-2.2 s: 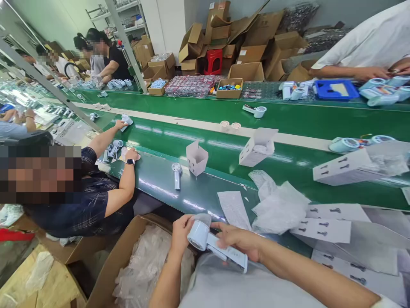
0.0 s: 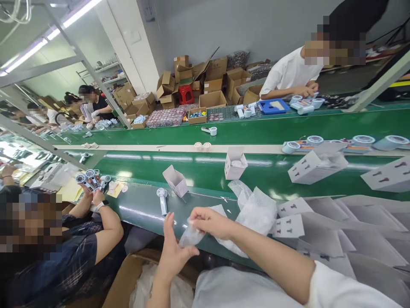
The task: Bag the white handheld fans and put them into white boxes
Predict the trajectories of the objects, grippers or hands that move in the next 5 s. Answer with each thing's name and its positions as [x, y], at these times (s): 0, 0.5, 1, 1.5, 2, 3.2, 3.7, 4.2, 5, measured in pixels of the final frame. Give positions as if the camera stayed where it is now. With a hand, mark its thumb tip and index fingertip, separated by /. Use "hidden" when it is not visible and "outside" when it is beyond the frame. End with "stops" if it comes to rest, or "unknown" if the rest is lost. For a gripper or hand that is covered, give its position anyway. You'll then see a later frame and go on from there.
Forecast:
white handheld fan: [190, 237] [168, 174] [178, 174] hidden hidden hidden hidden hidden hidden
white handheld fan: [163, 199] [163, 199] [163, 199] [163, 199] [163, 199] [241, 234] [254, 236] [260, 232] [215, 249]
translucent white bag: [191, 234] [168, 173] [178, 173] hidden hidden hidden hidden hidden hidden
translucent white bag: [240, 191] [240, 191] [240, 191] [240, 191] [240, 191] [240, 191] [225, 188] [210, 185] [195, 227]
small white box: [176, 181] [182, 185] [178, 182] [191, 162] [198, 161] [212, 161] stops
left hand: [196, 244]/[179, 217] [162, 181]/[160, 178] [173, 178]/[176, 174] [184, 210]/[186, 210] [193, 228]/[194, 234] [219, 223]/[216, 235] unknown
right hand: [192, 225]/[193, 225] [180, 171]/[177, 169] [180, 177]/[178, 179] [198, 159]/[196, 159] [203, 158]/[203, 159] [239, 229]/[236, 229] [254, 229]/[251, 224] [259, 226]/[257, 225] [216, 256]/[207, 245]

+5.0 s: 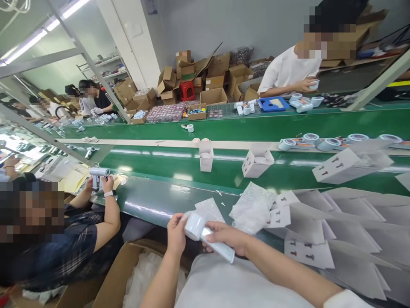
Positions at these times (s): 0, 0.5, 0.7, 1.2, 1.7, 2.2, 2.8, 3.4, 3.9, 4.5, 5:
white handheld fan: [207, 237] [212, 237] [212, 235] [213, 235] [211, 230] [250, 211] [319, 216] [299, 214] hidden hidden hidden
translucent white bag: [190, 217] [187, 201] [186, 204] [188, 217] [211, 228] [250, 211] [310, 213] [289, 212] [296, 201] hidden hidden
small white box: hidden hidden hidden [292, 217] [292, 217] [292, 217] [298, 202] [287, 204] [287, 195] [188, 162] [188, 157]
left hand: [188, 218]/[187, 220] [192, 232]/[198, 232] [189, 235]/[194, 228] [203, 233]/[206, 234] [213, 243]/[200, 207] [246, 208]/[242, 202] [297, 217]/[309, 218] [302, 237]/[309, 233] [205, 209]/[206, 209] [178, 220]/[174, 216] [183, 208]/[185, 213]
right hand: [205, 240]/[199, 232] [206, 238]/[202, 223] [207, 231]/[208, 224] [208, 227]/[213, 228] [224, 220]/[223, 227] [378, 238]/[361, 221] [333, 205]/[325, 209] [324, 206]/[317, 210] [308, 168]/[307, 177] [186, 149]/[186, 151] [190, 163]/[194, 166]

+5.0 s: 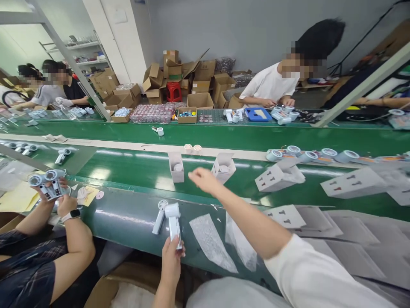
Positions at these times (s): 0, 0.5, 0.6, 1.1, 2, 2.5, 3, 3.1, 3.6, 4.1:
white handheld fan: [174, 224] [248, 234] [255, 251] [238, 274] [243, 291] [262, 288] [290, 304] outside [218, 246] [167, 242]
translucent white bag: [212, 242] [212, 242] [221, 249] [227, 237] [221, 267] [269, 287] outside outside [237, 258] [175, 254]
small white box: hidden hidden hidden hidden [331, 285] [331, 285] [331, 285] [331, 285] [331, 291] [207, 228]
left hand: [179, 236]/[181, 240] [194, 212]/[195, 220] [199, 215]/[199, 219] [222, 260]/[216, 263] [230, 282]/[231, 288] [257, 307]/outside outside/[301, 286] outside/[309, 287] [214, 238]/[209, 228] [154, 250]/[149, 238]
right hand: [188, 178]/[190, 180] [248, 232]/[242, 225] [258, 249]/[250, 241] [256, 289]/[232, 263] [237, 274]/[243, 276] [286, 293]/[291, 307] outside [335, 307]/outside [402, 305]/outside [214, 223]/[211, 224]

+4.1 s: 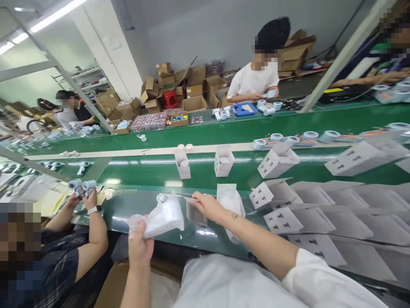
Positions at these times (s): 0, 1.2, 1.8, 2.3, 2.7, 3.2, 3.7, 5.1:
white handheld fan: [159, 219] [192, 215] hidden hidden hidden hidden hidden hidden
white handheld fan: [161, 200] [161, 200] [161, 200] [161, 200] [160, 203] [236, 216] [270, 247] [212, 244]
translucent white bag: [159, 219] [195, 215] hidden hidden hidden hidden hidden hidden
translucent white bag: hidden hidden hidden hidden [221, 206] [221, 206] [221, 212] [193, 224]
small white box: [197, 211] [193, 217] [164, 183] [153, 161] [159, 163] stops
left hand: [146, 220]/[144, 215] [203, 233]/[202, 219] [170, 189]/[170, 186] [158, 166]/[157, 163] [165, 216]/[159, 213] [238, 231]/[238, 230] [213, 219]/[210, 214] [193, 239]/[197, 240]
right hand: [194, 201]/[193, 203] [194, 207]/[191, 209] [203, 204]/[202, 199] [230, 229]/[225, 212] [221, 225]/[219, 209] [235, 207]/[230, 212] [264, 235]/[255, 238] [206, 237]/[208, 231]

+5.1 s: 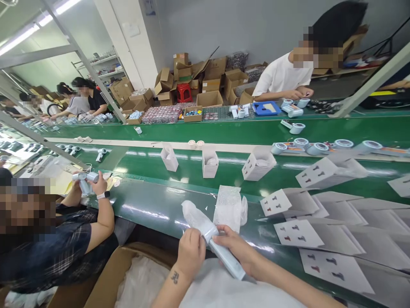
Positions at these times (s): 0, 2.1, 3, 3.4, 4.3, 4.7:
white handheld fan: [218, 244] hidden [190, 217] [192, 213] hidden hidden
translucent white bag: [199, 221] hidden [190, 217] [192, 212] hidden hidden
small white box: [287, 204] [211, 197] [194, 214] [192, 213] [152, 162] [152, 155]
right hand: [212, 236]/[213, 230] [219, 186]/[219, 190] [200, 207]/[192, 206] [200, 205]/[195, 205] [222, 228]/[217, 214] unknown

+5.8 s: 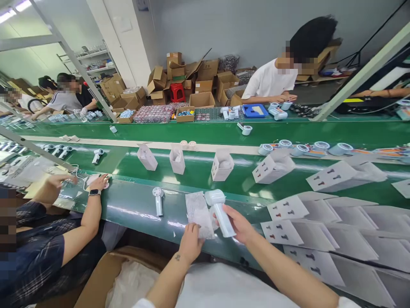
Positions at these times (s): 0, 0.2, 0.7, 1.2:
white handheld fan: [220, 212] [229, 229] [200, 247] [194, 237]
translucent white bag: [199, 214] [194, 215] [182, 211] [180, 211]
left hand: [203, 237]/[202, 231] [195, 236]/[198, 236] [182, 227]/[185, 230] [178, 229]/[181, 227]
right hand: [219, 206]/[218, 208] [227, 222]/[223, 219] [196, 240]/[191, 225] [188, 230]/[185, 223]

